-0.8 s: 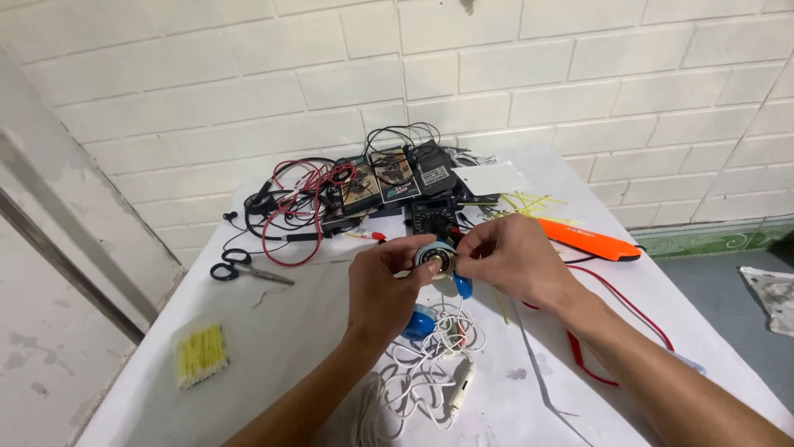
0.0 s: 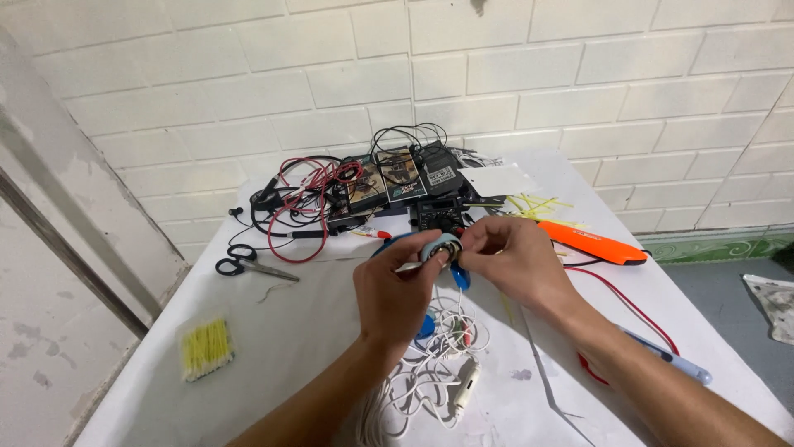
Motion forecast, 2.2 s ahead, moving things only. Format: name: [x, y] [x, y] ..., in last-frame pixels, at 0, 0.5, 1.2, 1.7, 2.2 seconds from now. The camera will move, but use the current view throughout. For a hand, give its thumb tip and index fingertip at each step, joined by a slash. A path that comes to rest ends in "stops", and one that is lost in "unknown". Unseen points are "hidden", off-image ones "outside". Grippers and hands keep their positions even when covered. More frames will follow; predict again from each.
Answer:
left hand: [442, 256]/[435, 231] [438, 251]/[428, 225] [435, 259]/[403, 239] [439, 258]/[424, 224] [429, 254]/[425, 228]
right hand: [453, 263]/[460, 256] [457, 255]/[474, 233] [462, 277]/[477, 244] [461, 267]/[463, 246] [454, 268]/[453, 260]

